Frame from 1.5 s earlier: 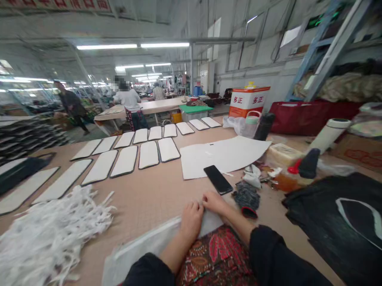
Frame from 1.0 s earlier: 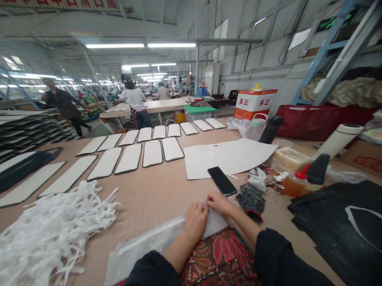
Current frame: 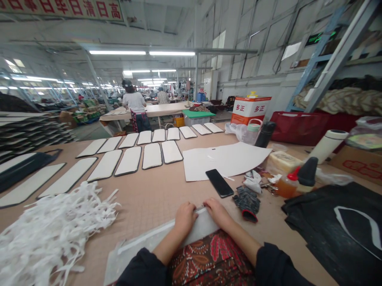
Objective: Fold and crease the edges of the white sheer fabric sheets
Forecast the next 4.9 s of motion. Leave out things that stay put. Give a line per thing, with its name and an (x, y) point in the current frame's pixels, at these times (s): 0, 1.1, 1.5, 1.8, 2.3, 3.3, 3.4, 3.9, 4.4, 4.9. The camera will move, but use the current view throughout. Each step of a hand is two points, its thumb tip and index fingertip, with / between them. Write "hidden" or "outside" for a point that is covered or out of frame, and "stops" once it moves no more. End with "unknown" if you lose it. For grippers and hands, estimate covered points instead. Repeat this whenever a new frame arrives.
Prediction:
white-backed red floral fabric sheet: (166, 236) (186, 234) (177, 238) (177, 237) (163, 246) (176, 239) (176, 240) (170, 244) stops
left hand: (196, 214)/(196, 211) (185, 223)/(185, 225) (169, 227)/(172, 228) (168, 232)/(170, 234) (151, 245)/(154, 244) (119, 260)/(125, 254) (115, 263)/(119, 257) (113, 264)/(116, 263) (115, 261)/(116, 261) (113, 261)/(117, 256)
right hand: (209, 208)/(203, 207) (202, 218)/(196, 215) (197, 217)/(193, 219) (198, 221)/(195, 223) (170, 237)/(167, 236) (154, 241)/(151, 245) (139, 246)/(137, 248) (128, 250)/(128, 249) stops

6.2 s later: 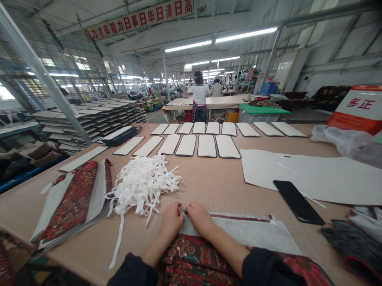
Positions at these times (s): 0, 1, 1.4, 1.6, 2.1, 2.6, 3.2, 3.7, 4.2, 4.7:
white-backed red floral fabric sheet: (229, 228) (229, 228) (231, 226) (235, 226) (233, 227) (234, 227) (233, 227) (214, 226) (222, 232) (217, 248)
left hand: (179, 214)/(181, 208) (183, 219)/(188, 214) (178, 214)/(179, 213) (179, 214)/(178, 207) (178, 214)/(179, 210) (180, 217)/(182, 218) (179, 217)/(182, 216) (179, 216)/(186, 213) (201, 222)/(203, 222) (204, 245)/(203, 250)
right hand: (188, 213)/(187, 214) (193, 220)/(191, 220) (195, 214)/(194, 213) (194, 223)/(191, 222) (186, 213)/(181, 207) (184, 207)/(181, 211) (186, 207)/(183, 208) (219, 216)/(217, 217) (251, 237)/(245, 236) (233, 253)/(233, 256)

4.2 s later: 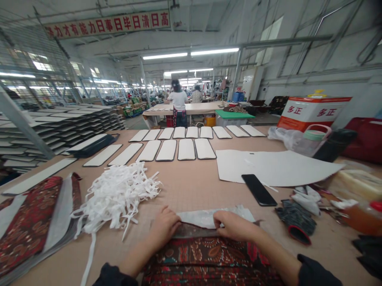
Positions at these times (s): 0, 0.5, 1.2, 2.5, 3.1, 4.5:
white-backed red floral fabric sheet: (200, 231) (195, 247) (205, 251) stops
white-backed red floral fabric sheet: (202, 218) (202, 218) (201, 225) (194, 228) (204, 227) (204, 227)
left hand: (179, 225)/(181, 224) (180, 246)/(180, 251) (192, 225)/(194, 222) (161, 221)/(164, 217) (137, 199)/(139, 191) (162, 217)/(159, 221)
right hand: (222, 229)/(217, 229) (206, 247)/(207, 250) (208, 219)/(206, 218) (163, 207)/(160, 207) unknown

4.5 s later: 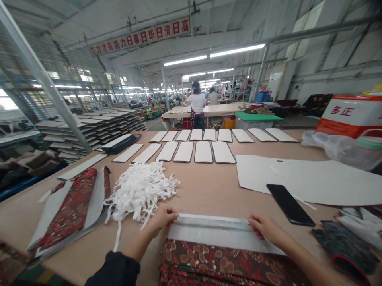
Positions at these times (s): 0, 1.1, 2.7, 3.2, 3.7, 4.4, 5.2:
narrow white fabric strip: (213, 218) (216, 219) (219, 216) (220, 216) (224, 214) (225, 213) (221, 219)
left hand: (180, 215)/(177, 218) (177, 218)/(178, 221) (195, 223)/(200, 222) (215, 224)/(220, 221) (231, 225)/(235, 222) (230, 225)/(235, 222) (183, 227)/(188, 225)
right hand: (248, 220)/(252, 227) (254, 220)/(255, 227) (254, 219)/(256, 223) (255, 219)/(255, 222) (268, 220)/(267, 222) (272, 221)/(272, 222) (271, 234)/(258, 228)

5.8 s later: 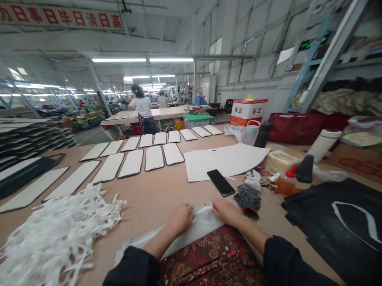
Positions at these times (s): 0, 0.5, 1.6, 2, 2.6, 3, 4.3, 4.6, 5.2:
white-backed red floral fabric sheet: (188, 231) (179, 229) (179, 227) (178, 227) (175, 230) (169, 231) (179, 238) stops
left hand: (193, 215)/(193, 214) (206, 206)/(206, 207) (206, 209)/(207, 207) (206, 209)/(207, 207) (201, 210)/(201, 210) (195, 218)/(197, 217) (123, 266)/(128, 259) (117, 263)/(125, 257) (118, 260)/(120, 250)
right hand: (215, 209)/(214, 209) (212, 203)/(208, 196) (210, 201)/(208, 202) (210, 200)/(208, 199) (210, 206)/(204, 207) (209, 214)/(204, 213) (136, 251)/(136, 253) (130, 259)/(129, 259) (132, 251)/(130, 252)

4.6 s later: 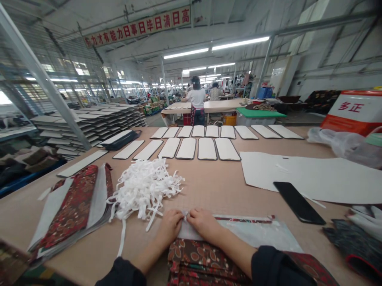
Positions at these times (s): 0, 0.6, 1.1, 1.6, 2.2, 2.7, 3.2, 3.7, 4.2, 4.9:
white-backed red floral fabric sheet: (230, 230) (231, 230) (231, 229) (232, 228) (231, 228) (230, 229) (217, 229) (228, 232) (240, 258) (231, 257)
left hand: (180, 221)/(185, 220) (181, 218)/(182, 212) (180, 217)/(179, 211) (184, 224)/(185, 221) (183, 221)/(187, 217) (185, 226)/(190, 218) (179, 222)/(188, 216) (205, 224)/(208, 221) (221, 254)/(223, 255) (207, 226)/(210, 221)
right hand: (190, 223)/(188, 223) (191, 218)/(189, 218) (189, 212)/(184, 214) (186, 211)/(184, 212) (192, 209)/(188, 210) (197, 223)/(197, 222) (216, 222)/(216, 224) (253, 233)/(249, 231) (243, 224)/(238, 222) (272, 233)/(264, 225)

